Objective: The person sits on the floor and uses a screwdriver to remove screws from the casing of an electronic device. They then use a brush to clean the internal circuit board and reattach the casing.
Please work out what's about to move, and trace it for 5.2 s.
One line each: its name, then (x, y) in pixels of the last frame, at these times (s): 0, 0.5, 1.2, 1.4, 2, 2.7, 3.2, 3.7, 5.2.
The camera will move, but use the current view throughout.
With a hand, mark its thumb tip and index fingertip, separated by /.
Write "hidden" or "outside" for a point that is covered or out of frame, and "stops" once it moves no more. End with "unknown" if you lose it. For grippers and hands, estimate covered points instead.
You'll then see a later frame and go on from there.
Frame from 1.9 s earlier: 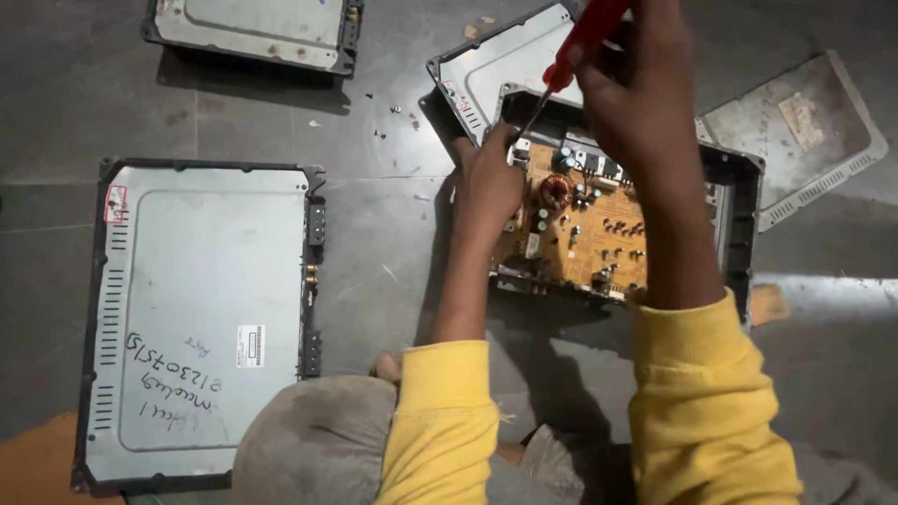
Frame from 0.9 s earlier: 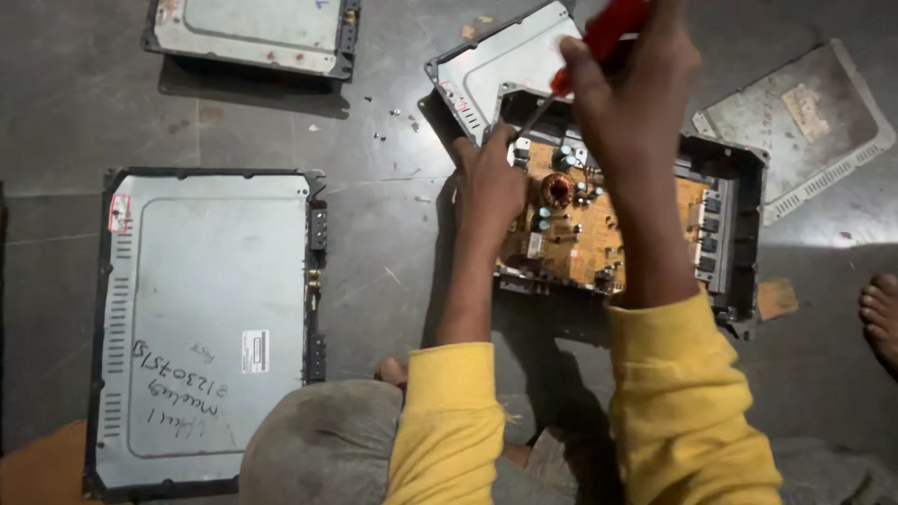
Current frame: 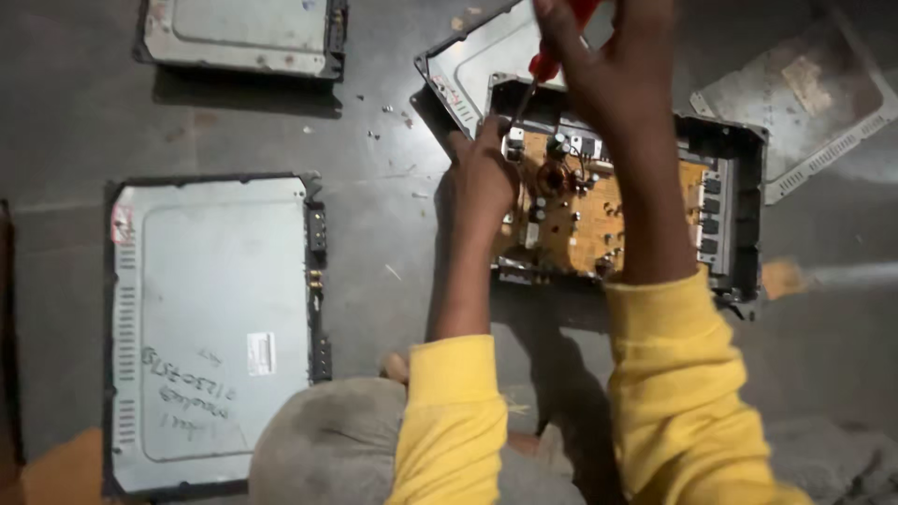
red-handled screwdriver: (547, 59) (558, 70) (573, 84) (593, 131) (703, 221) (693, 222) (795, 284) (746, 231) (572, 177)
left hand: (511, 159)/(494, 114) (504, 160)/(498, 111) (500, 148)/(498, 102) (409, 106)/(397, 91) (363, 96)/(360, 88) unknown
right hand: (548, 6)/outside (604, 1)/(567, 34) (659, 6)/(633, 3) (629, 114)/(668, 61) (764, 222)/(786, 217) (791, 218)/(826, 196) outside (835, 230)/(837, 220) (613, 156)/(593, 154)

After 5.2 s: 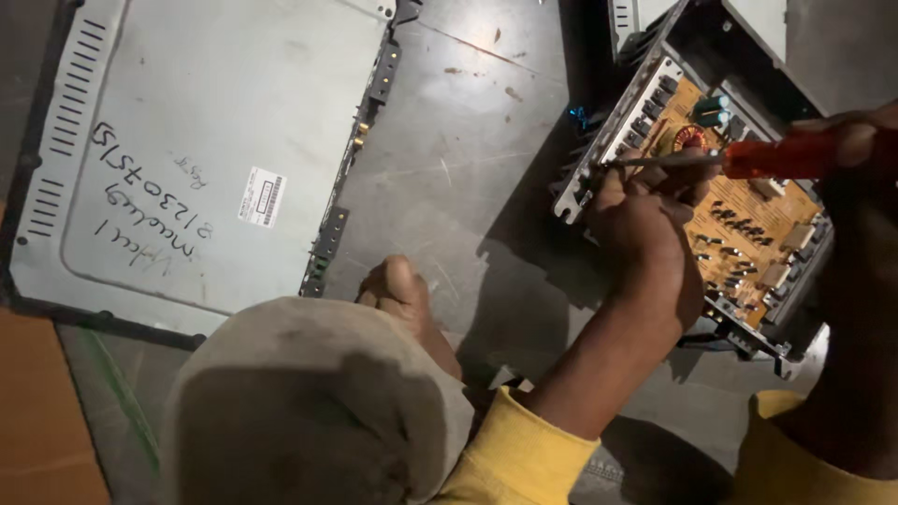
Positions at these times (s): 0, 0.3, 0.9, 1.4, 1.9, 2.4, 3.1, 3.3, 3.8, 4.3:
red-handled screwdriver: (751, 160) (755, 157) (765, 121) (873, 146) (873, 155) outside (868, 105) outside outside outside
open amplifier casing with circuit board: (723, 189) (723, 189) (723, 189) (730, 199) (723, 206) (727, 207) (735, 213) (744, 220) (754, 225) (751, 223)
left hand: (649, 177)/(662, 152) (662, 184)/(664, 156) (668, 196)/(671, 154) (613, 171)/(626, 131) (652, 198)/(637, 154) (628, 194)/(631, 168) (618, 186)/(648, 148) (638, 179)/(685, 133) (685, 161)/(705, 125) (715, 162)/(730, 139)
right hand: (846, 157)/(798, 143) (841, 159)/(805, 156) (808, 137)/(867, 87) (797, 150)/outside (813, 152)/outside (881, 151)/outside (803, 134)/outside (808, 132)/outside (868, 134)/outside outside

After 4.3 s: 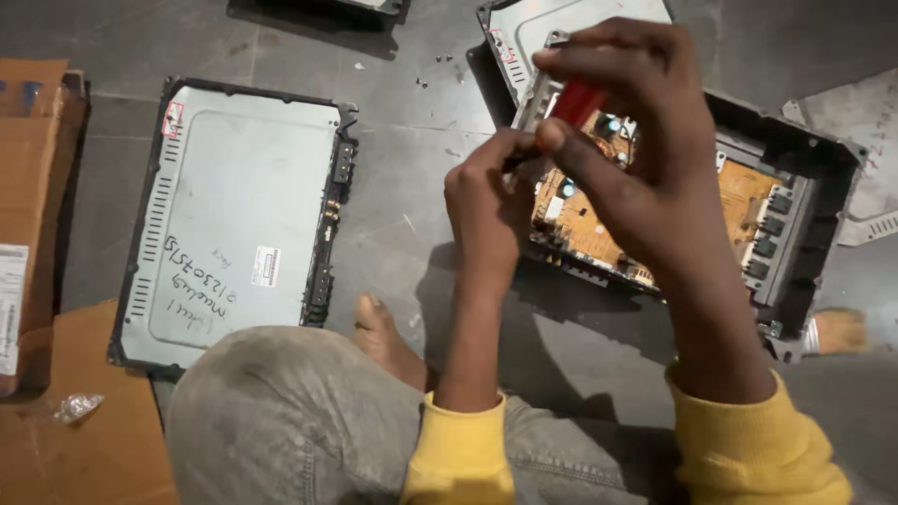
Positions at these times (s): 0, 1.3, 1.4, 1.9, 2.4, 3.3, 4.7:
red-handled screwdriver: (571, 109) (540, 127) (541, 112) (572, 101) (555, 126) (578, 127) (587, 129)
left hand: (536, 156)/(537, 136) (517, 169)/(531, 127) (519, 166)/(533, 131) (524, 165)/(528, 128) (523, 162)/(519, 110) (517, 141)/(515, 90) (500, 181)/(492, 182)
right hand: (553, 129)/(557, 65) (558, 123)/(586, 42) (552, 126)/(580, 40) (562, 135)/(584, 28) (544, 131)/(557, 39) (535, 137)/(572, 47) (541, 118)/(595, 31)

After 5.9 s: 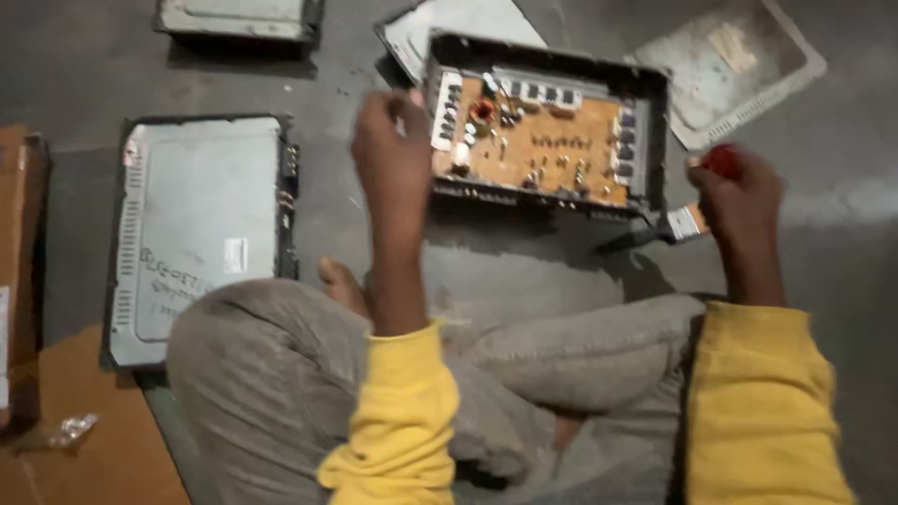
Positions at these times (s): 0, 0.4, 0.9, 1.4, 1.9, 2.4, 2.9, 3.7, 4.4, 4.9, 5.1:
red-handled screwdriver: (721, 164) (684, 184) (657, 201) (657, 201) (657, 201) (657, 201) (657, 201) hidden hidden hidden hidden
open amplifier casing with circuit board: (544, 129) (528, 149) (504, 134) (512, 148) (523, 143) (523, 143) (523, 143) (523, 143) (516, 153) (526, 143) (514, 139)
paintbrush with black handle: (668, 229) (668, 229) (668, 229) (668, 229) (655, 236) (666, 225) (724, 187) (606, 134) (488, 93) (465, 68) (463, 48)
left hand: (413, 98)/(401, 107) (443, 51)/(419, 47) (400, 118)/(378, 112) (406, 135)/(377, 125) (424, 109)/(413, 99) (587, 186)/(582, 187) (655, 225)/(629, 215) (580, 145)/(590, 132) (401, 131)/(392, 116) (389, 122)/(386, 115) (383, 116)/(379, 111)
right hand: (702, 160)/(720, 158) (647, 178)/(660, 166) (678, 137)/(685, 143) (687, 151)/(695, 162) (674, 199)/(701, 200) (654, 211)/(698, 195) (694, 168)/(711, 164) (610, 191)/(610, 137) (519, 124)/(511, 102) (483, 105)/(487, 90) (482, 82)/(489, 54)

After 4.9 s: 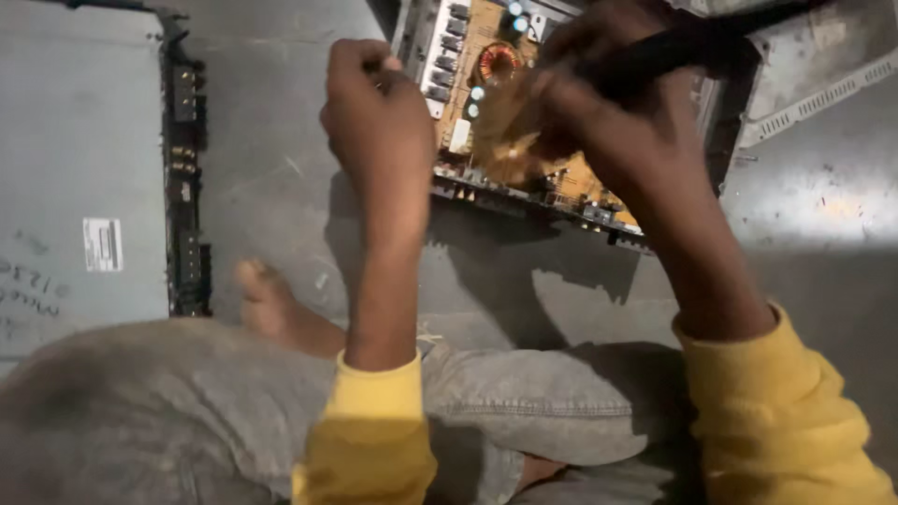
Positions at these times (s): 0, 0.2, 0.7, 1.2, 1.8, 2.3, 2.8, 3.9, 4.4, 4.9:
open amplifier casing with circuit board: (575, 105) (561, 98) (564, 85) (556, 76) (542, 66) (536, 86) (555, 93) (580, 100) (581, 113) (576, 111)
paintbrush with black handle: (638, 63) (664, 22) outside outside outside outside outside (897, 178) outside (873, 171)
left hand: (385, 61)/(379, 45) (376, 50)/(369, 37) (348, 40)/(351, 31) (313, 39)/(336, 34) (271, 9)/(319, 37) (284, 7)/(325, 33) (378, 34)/(364, 43) (416, 81)/(406, 52) stops
right hand: (566, 73)/(574, 42) (574, 29)/outside outside outside outside (418, 3)/outside outside (750, 158)/(745, 152) (760, 161)/(769, 138) (748, 138)/(743, 133)

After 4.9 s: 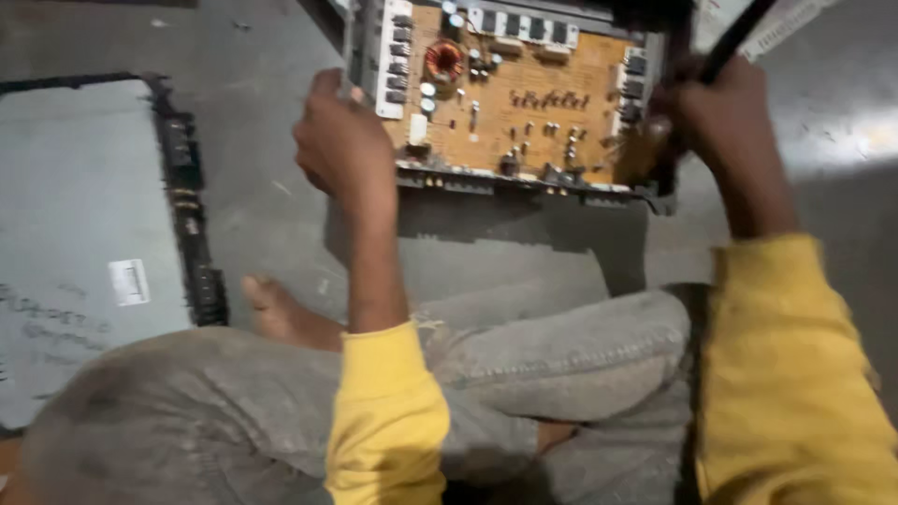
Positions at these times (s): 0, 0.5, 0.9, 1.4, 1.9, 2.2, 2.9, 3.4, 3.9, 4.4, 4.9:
open amplifier casing with circuit board: (514, 87) (510, 91) (511, 89) (505, 91) (509, 81) (516, 73) (509, 70) (506, 75) (505, 67) (500, 71) (503, 75)
paintbrush with black handle: (702, 73) (756, 47) (709, 75) (719, 35) outside outside outside outside outside outside outside
left hand: (352, 93)/(341, 73) (351, 95)/(340, 82) (349, 90)/(337, 75) (343, 86)/(333, 73) (404, 71)/(382, 31) (497, 112)/(506, 58) (372, 54)/(370, 24) (413, 94)/outside (414, 108)/(368, 12) (427, 94)/(429, 69) (423, 91)/(384, 21)
right hand: (671, 75)/(667, 72) (695, 34)/(689, 45) (653, 89)/(648, 71) (676, 27)/(665, 26) outside outside outside (480, 4)/outside (439, 53)/(456, 22) outside (437, 17)/outside

